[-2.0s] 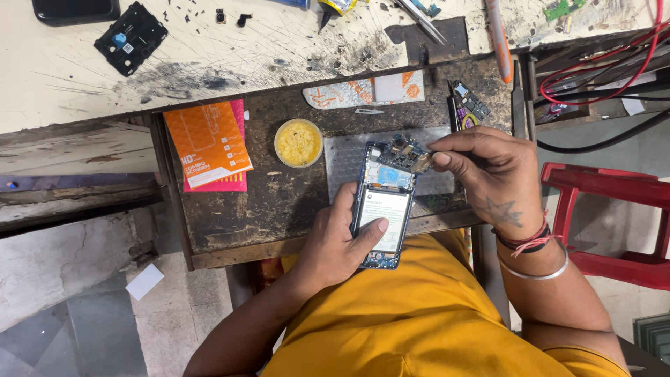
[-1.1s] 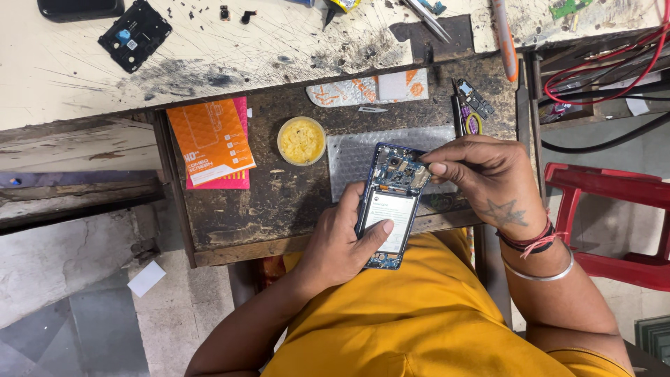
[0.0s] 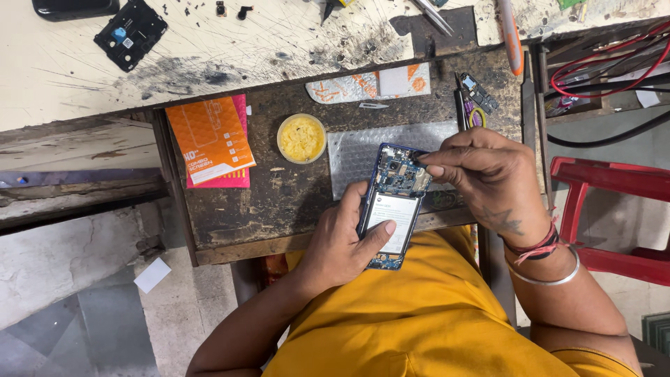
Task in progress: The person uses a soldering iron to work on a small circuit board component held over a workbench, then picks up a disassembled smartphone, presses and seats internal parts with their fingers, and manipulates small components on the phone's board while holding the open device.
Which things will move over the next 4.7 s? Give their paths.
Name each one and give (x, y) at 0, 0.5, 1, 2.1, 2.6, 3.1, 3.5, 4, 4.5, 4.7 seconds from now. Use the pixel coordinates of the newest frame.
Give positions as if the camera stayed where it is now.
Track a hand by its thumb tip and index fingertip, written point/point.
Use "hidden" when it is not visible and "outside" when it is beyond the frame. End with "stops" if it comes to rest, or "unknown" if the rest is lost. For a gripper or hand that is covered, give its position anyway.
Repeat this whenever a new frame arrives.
right hand: (432, 169)/(426, 157) (428, 180)/(421, 166) (418, 184)/(418, 167) (419, 206)/(395, 173) (420, 208)/(401, 174) (423, 215)/(393, 175) (425, 214)/(399, 174) (427, 214)/(403, 176) (425, 214)/(400, 176) (420, 219)/(397, 176)

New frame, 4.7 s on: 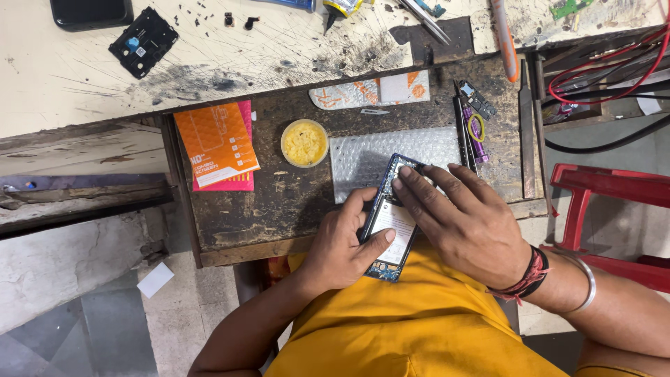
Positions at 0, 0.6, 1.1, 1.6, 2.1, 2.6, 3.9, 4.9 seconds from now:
phone main circuit board: (408, 180) (399, 176) (405, 179) (404, 181) (402, 193) (402, 198) (403, 193) (400, 192)
left hand: (392, 229)/(385, 194) (386, 227)/(379, 188) (388, 232)/(382, 194) (393, 231)/(389, 198) (398, 220)/(404, 204) (393, 214)/(403, 213) (395, 214)/(402, 208) (395, 218)/(400, 208)
right hand: (421, 222)/(398, 181) (391, 225)/(385, 176) (438, 183)/(432, 165) (423, 185)/(418, 170) (424, 192)/(415, 175) (423, 197)/(414, 180) (411, 217)/(419, 171) (405, 207)/(418, 171)

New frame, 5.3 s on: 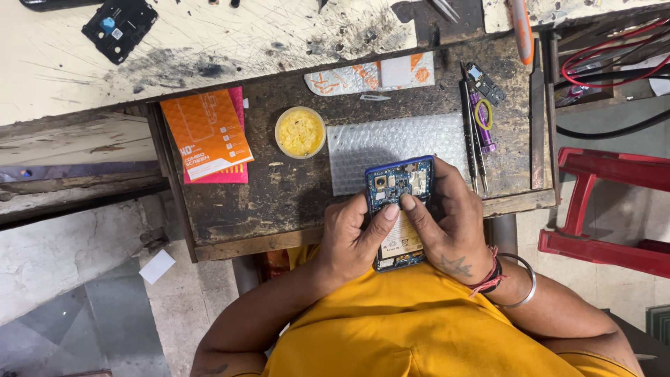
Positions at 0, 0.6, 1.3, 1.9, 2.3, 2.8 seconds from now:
right hand: (405, 198)/(419, 160) (409, 202)/(419, 152) (421, 209)/(422, 168) (417, 201)/(417, 171) (415, 197)/(412, 171) (413, 195)/(410, 168)

